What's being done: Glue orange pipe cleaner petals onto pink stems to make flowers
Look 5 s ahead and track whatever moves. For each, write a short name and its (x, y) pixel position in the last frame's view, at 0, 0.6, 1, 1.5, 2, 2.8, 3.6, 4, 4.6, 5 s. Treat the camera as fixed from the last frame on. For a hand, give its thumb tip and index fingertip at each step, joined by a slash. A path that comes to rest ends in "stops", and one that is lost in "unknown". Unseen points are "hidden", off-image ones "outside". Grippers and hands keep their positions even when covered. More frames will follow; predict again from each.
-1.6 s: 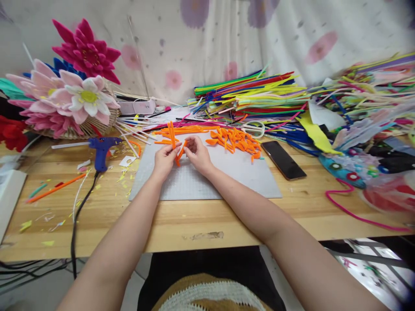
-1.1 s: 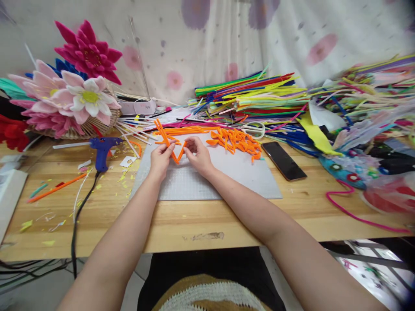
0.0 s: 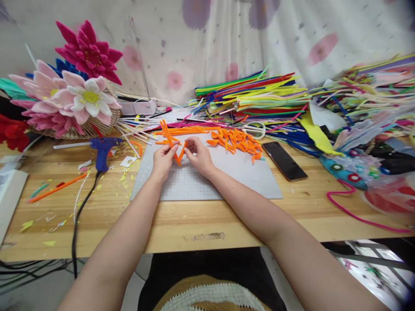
long orange pipe cleaner bundle: (172, 146) (160, 144) (156, 145) (154, 148) (154, 147) (156, 143) (160, 145) (154, 145) stops
left hand: (178, 146)/(179, 141) (166, 139)/(167, 138) (153, 136)/(161, 139) (151, 137)/(155, 143) (151, 138)/(154, 144) (155, 136)/(162, 139) (158, 137)/(165, 140) (150, 136)/(158, 140) (152, 136)/(159, 142) (151, 139)/(156, 143)
right hand: (185, 149)/(185, 143) (177, 162)/(171, 149) (176, 155)/(177, 162) (175, 162)/(179, 168) (177, 164)/(180, 169) (179, 158)/(178, 154) (179, 160)/(180, 156) (180, 160)/(179, 158) (174, 159)/(178, 163) (173, 161)/(178, 167)

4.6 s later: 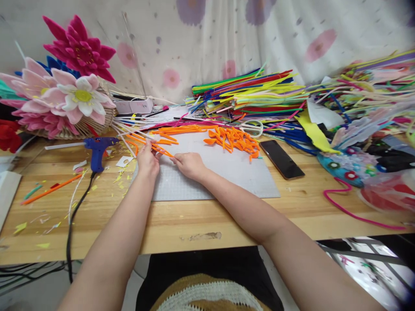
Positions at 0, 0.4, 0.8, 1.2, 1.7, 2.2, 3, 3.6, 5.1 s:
long orange pipe cleaner bundle: (151, 145) (151, 147) (148, 147) (158, 141) (152, 140) (155, 142) (172, 144) (189, 151) (191, 146)
short orange pipe cleaner: hidden hidden hidden (169, 138) (169, 138) (169, 138) (185, 157) (189, 154) (196, 150)
left hand: (148, 136)/(155, 141) (146, 138)/(152, 143) (137, 135)/(145, 142) (156, 135)/(163, 137) (167, 145)/(169, 145) (167, 149)/(168, 151) (177, 150)/(179, 150) (188, 159)/(186, 157) (185, 151)/(184, 151)
right hand: (170, 159)/(175, 163) (170, 161)/(175, 166) (174, 162)/(179, 167) (177, 157)/(179, 163) (173, 157)/(180, 164) (178, 142)/(178, 143) (194, 157)/(195, 157) (191, 152)/(192, 148) (204, 145)/(203, 142)

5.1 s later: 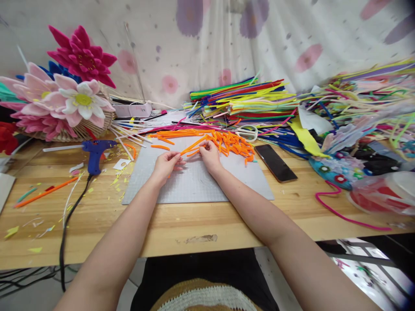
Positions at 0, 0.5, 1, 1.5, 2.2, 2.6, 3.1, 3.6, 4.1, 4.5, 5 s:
long orange pipe cleaner bundle: (189, 149) (190, 151) (187, 156) (176, 154) (174, 149) (170, 145) (171, 144) (169, 145) (170, 146) (169, 146) (170, 149)
short orange pipe cleaner: (193, 154) (191, 156) (187, 163) (187, 164) (187, 166) hidden hidden hidden hidden hidden hidden
left hand: (182, 155)/(181, 155) (187, 158)/(186, 155) (188, 156)/(189, 158) (177, 149)/(174, 151) (182, 153)/(182, 151) (182, 154)/(182, 151) (182, 152)/(178, 150) stops
right hand: (201, 148)/(200, 145) (197, 150)/(196, 147) (188, 154)/(191, 150) (183, 162)/(183, 159) (182, 160)/(185, 157) (182, 160)/(185, 156) (182, 162)/(182, 161) (182, 158)/(185, 157) (181, 161)/(185, 158) (179, 157)/(182, 163) (180, 158)/(180, 162)

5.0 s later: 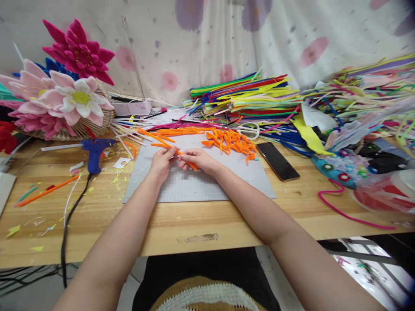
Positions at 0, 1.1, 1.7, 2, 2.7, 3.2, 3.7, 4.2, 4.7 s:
long orange pipe cleaner bundle: (170, 148) (156, 142) (152, 142) (153, 141) (170, 144) (185, 150) (189, 152) (191, 152) (194, 149)
short orange pipe cleaner: hidden hidden (165, 139) (172, 144) (186, 155) (194, 152) (194, 156) (191, 165) (198, 160)
left hand: (178, 147)/(178, 150) (170, 143)/(172, 147) (166, 146)/(168, 150) (163, 146)/(165, 148) (181, 151)/(180, 158) (189, 161)/(189, 165) (188, 162)/(190, 165) (190, 163)/(188, 156) (192, 160)/(190, 163)
right hand: (180, 156)/(180, 161) (179, 158)/(180, 159) (174, 141)/(174, 141) (183, 146)/(183, 147) (192, 155)/(194, 157) (200, 141)/(204, 144) (198, 145)/(201, 147) (191, 153)/(194, 155) (190, 152)/(192, 155)

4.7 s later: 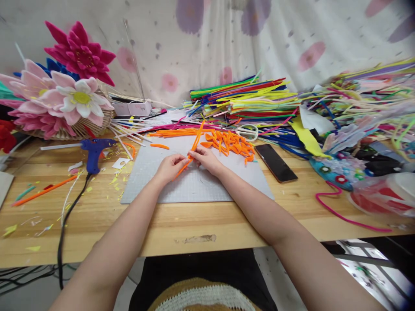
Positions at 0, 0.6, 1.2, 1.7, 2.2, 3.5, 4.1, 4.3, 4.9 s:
long orange pipe cleaner bundle: (193, 150) (200, 147) (184, 146) (179, 152) (176, 152) (174, 149) (172, 153) (176, 151) (175, 149)
short orange pipe cleaner: (197, 161) (204, 156) (184, 169) hidden hidden hidden hidden hidden hidden
left hand: (190, 161)/(189, 164) (189, 160)/(189, 165) (190, 155)/(187, 157) (186, 155)/(182, 158) (188, 156)/(183, 156) (187, 154)/(183, 150) (186, 159)/(185, 153) (186, 158)/(184, 153) (184, 155)/(180, 149)
right hand: (189, 153)/(191, 156) (201, 141)/(204, 147) (186, 156)/(191, 156) (186, 158)/(189, 160) (189, 156)/(189, 159) (184, 160)/(187, 162) (187, 160)/(190, 161) (185, 161)/(190, 163) (183, 161)/(189, 163)

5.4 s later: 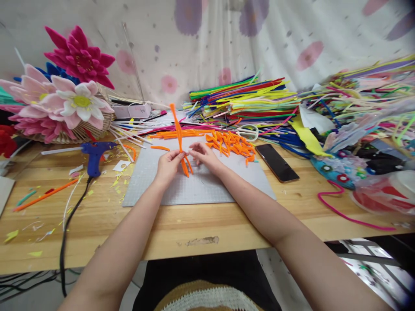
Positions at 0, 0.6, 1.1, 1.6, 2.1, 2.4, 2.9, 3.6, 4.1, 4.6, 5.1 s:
long orange pipe cleaner bundle: (180, 145) (202, 143) (216, 135) (209, 138) (214, 138) (215, 137) (204, 141) (209, 138) (215, 133) (219, 137) (213, 136)
left hand: (188, 153)/(188, 154) (198, 153)/(198, 160) (207, 151)/(209, 155) (201, 154)/(204, 158) (204, 153)/(206, 159) (203, 152)/(206, 161) (200, 152)/(200, 151) (203, 152)/(205, 159) (205, 151)/(205, 157) (214, 152)/(212, 159) (213, 149)/(206, 149)
right hand: (189, 153)/(189, 150) (191, 148)/(195, 152) (208, 139)/(211, 143) (201, 144)/(207, 148) (207, 140)/(211, 145) (210, 138)/(215, 144) (199, 147)/(205, 151) (202, 141)/(210, 147) (211, 134)/(217, 140) (217, 135)/(223, 137) (208, 139)/(211, 144)

